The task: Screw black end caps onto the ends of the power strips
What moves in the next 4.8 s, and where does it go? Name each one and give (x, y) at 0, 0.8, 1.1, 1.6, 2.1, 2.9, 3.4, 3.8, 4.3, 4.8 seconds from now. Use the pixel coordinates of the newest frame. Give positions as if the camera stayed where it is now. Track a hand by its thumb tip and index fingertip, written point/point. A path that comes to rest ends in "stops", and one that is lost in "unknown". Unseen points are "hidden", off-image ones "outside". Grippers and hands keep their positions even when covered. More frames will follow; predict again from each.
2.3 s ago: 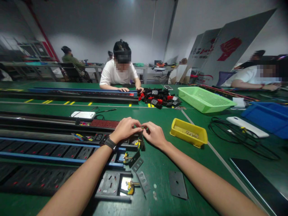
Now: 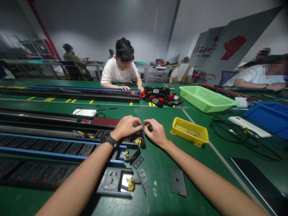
right hand: (146, 127)/(143, 123) (147, 127)/(143, 123) (146, 126)/(143, 123) (144, 127)/(142, 124) (143, 127)/(142, 128) (143, 127)/(140, 127) (143, 127)/(140, 125) (143, 127)/(140, 126) (144, 127)/(142, 128) (143, 126)/(142, 129)

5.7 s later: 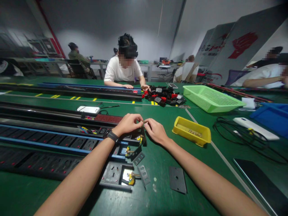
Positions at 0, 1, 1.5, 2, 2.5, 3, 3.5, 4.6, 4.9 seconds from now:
right hand: (145, 124)/(143, 125) (143, 126)/(142, 126) (144, 126)/(145, 129) (144, 126)/(143, 125) (145, 126)/(144, 127) (145, 126)/(144, 127) (148, 122)/(146, 124) (146, 123)/(147, 129) (146, 123)/(147, 129)

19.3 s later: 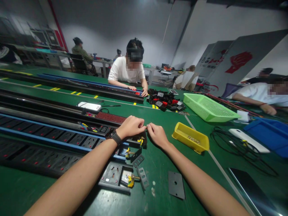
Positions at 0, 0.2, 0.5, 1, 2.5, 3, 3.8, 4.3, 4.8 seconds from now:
black end cap plate: (176, 185) (176, 185) (176, 185) (173, 169) (147, 128) stops
left hand: (145, 127)/(140, 129) (145, 126)/(144, 125) (146, 126)/(144, 126) (145, 126)/(143, 126) (145, 127)/(144, 127) (145, 128)/(145, 128) stops
right hand: (148, 126)/(148, 132) (151, 124)/(150, 130) (165, 143)/(165, 149) (173, 167)/(178, 165) (148, 132)/(150, 134) (148, 133)/(147, 132) stops

